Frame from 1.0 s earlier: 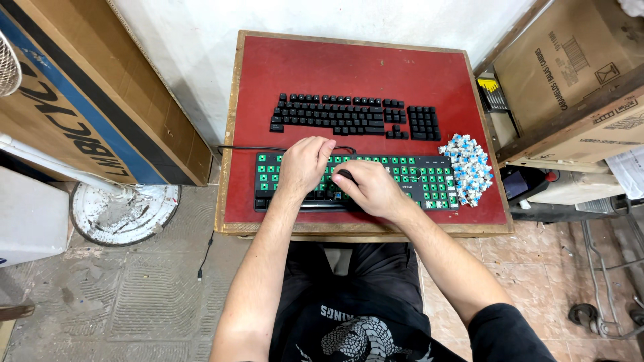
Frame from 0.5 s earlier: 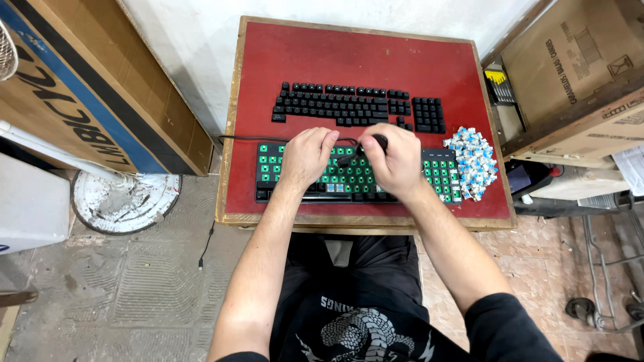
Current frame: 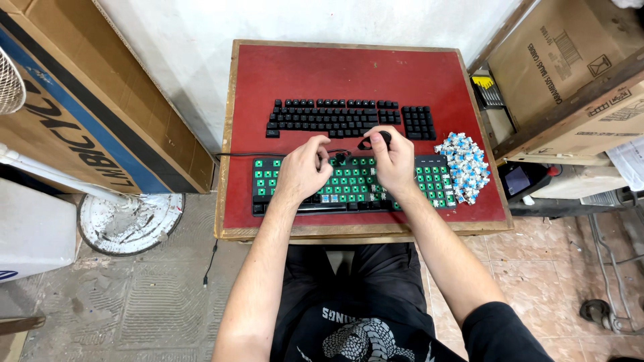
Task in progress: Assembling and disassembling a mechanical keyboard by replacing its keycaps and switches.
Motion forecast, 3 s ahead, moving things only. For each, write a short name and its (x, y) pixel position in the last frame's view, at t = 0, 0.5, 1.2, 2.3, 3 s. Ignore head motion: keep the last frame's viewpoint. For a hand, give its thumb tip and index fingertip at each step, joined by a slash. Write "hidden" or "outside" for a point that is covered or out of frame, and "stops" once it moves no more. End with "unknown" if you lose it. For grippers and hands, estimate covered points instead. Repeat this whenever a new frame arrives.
black keycap: (325, 159) (329, 161) (323, 167) (313, 137) (322, 137)
left hand: (325, 163)/(328, 144) (337, 170)/(337, 153) (333, 168)/(338, 160) (315, 144)/(315, 133) (320, 142)/(322, 136)
right hand: (374, 132)/(365, 137) (385, 143)/(373, 145) (378, 148)/(367, 147) (389, 143)/(375, 144) (407, 139)/(387, 140)

